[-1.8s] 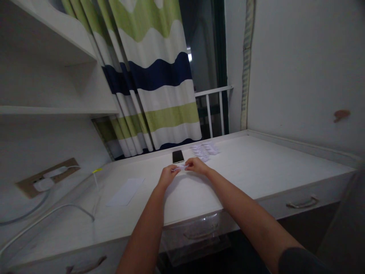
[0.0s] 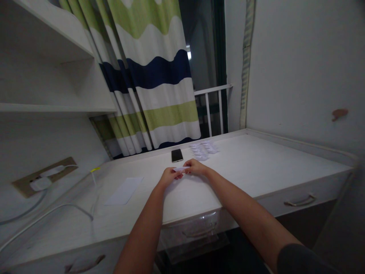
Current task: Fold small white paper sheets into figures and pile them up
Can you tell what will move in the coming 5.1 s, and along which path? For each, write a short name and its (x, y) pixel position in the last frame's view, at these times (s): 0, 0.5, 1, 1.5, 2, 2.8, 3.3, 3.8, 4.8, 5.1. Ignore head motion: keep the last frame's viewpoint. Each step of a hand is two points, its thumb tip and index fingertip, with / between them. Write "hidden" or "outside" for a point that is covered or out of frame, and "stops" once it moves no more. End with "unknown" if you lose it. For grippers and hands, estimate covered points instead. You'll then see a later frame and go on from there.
left hand: (184, 172)/(183, 173) (184, 172)/(183, 174) (181, 166)/(181, 175) (178, 164)/(178, 174) (175, 162)/(176, 174) (172, 160)/(175, 172) (173, 161)/(177, 166) (176, 165)/(179, 164) (182, 170)/(180, 167) (182, 171)/(180, 167)
right hand: (184, 172)/(184, 172) (184, 173)/(185, 172) (182, 173)/(185, 174) (182, 174)/(183, 173) (181, 171)/(182, 170) (182, 163)/(182, 165) (183, 160)/(182, 163) (184, 160)/(184, 163) (181, 169)/(178, 165) (181, 169)/(178, 166)

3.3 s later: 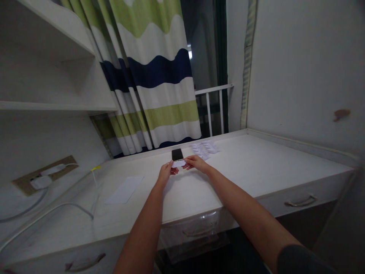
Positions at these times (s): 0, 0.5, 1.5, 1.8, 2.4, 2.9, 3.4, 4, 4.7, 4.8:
left hand: (173, 160)/(177, 166) (176, 164)/(179, 164) (182, 169)/(180, 166) (182, 170)/(180, 166) (182, 169)/(179, 166) (180, 168)/(178, 165) stops
right hand: (183, 160)/(183, 163) (184, 160)/(184, 162) (181, 168)/(178, 164) stops

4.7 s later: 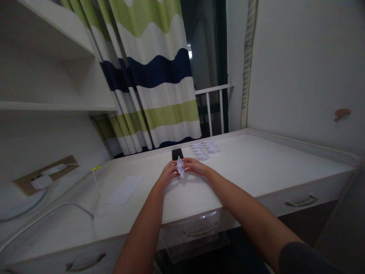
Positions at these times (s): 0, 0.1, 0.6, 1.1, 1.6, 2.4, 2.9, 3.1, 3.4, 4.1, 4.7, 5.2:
folded white paper boat: (181, 167) (180, 167) (181, 165) (180, 165) (178, 166) (200, 149) (213, 151) (217, 151) stops
left hand: (178, 168)/(178, 164) (178, 168)/(177, 164) (179, 167)/(178, 164) (179, 167)/(178, 164) (177, 165)/(177, 164) (174, 161)/(176, 164) stops
right hand: (182, 167)/(180, 163) (182, 167)/(180, 163) (183, 166)/(181, 162) (182, 165)/(181, 162) (183, 158)/(184, 161) (205, 144)/(204, 147) unknown

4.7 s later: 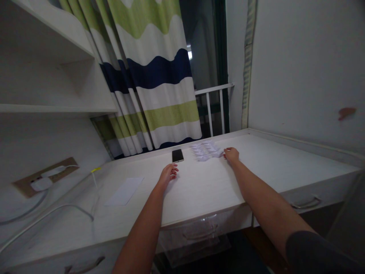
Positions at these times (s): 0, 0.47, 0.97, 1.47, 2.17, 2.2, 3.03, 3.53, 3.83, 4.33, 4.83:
small white paper sheet: (124, 191) (124, 191) (124, 191) (124, 191) (124, 191) (124, 191) (128, 188) (130, 189) (131, 190) (128, 188) (118, 181)
left hand: (175, 164)/(177, 166) (174, 163)/(176, 166) (173, 165)/(175, 167) (172, 165)/(174, 167) (140, 182)/(136, 178) (141, 184)/(136, 180) (131, 182)/(131, 184) (135, 180)/(135, 184) (139, 183)/(137, 185) (131, 183)/(133, 185) (118, 176)/(119, 176)
right hand: (224, 150)/(225, 149) (210, 143)/(210, 143) (185, 165)/(186, 168) (186, 167)/(186, 169) stops

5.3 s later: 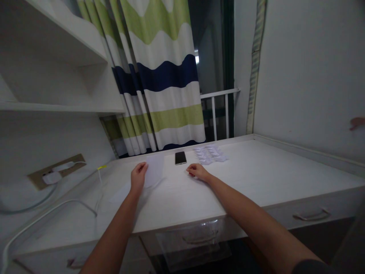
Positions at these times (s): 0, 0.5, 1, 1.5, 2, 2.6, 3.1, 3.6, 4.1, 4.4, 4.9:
small white paper sheet: (153, 171) (181, 165) (181, 167) (183, 167) (184, 168) (184, 171) (183, 170) (182, 171) (183, 166) stops
left hand: (148, 165)/(148, 164) (171, 160)/(171, 160) (172, 165)/(173, 165) (177, 168)/(177, 168) (177, 167)/(176, 165) (175, 170)/(178, 167) (180, 171)/(178, 162) (180, 168)/(171, 158) (181, 169)/(180, 170) stops
right hand: (187, 170)/(187, 172) (192, 159)/(190, 165) (190, 166)/(191, 166) (189, 166)/(192, 164) (191, 166)/(190, 164) (191, 165)/(188, 164) (190, 166)/(188, 166) (186, 171)/(187, 169) stops

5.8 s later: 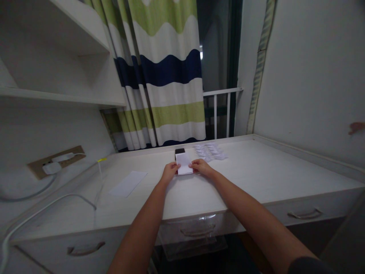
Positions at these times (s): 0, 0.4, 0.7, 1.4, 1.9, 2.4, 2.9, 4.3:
right hand: (188, 167)/(192, 168) (187, 167)/(190, 168) (187, 168)/(190, 168) (187, 167)/(190, 167) (189, 165)/(191, 165) (189, 165)/(191, 164) (189, 163)/(191, 164) (192, 159)/(193, 159)

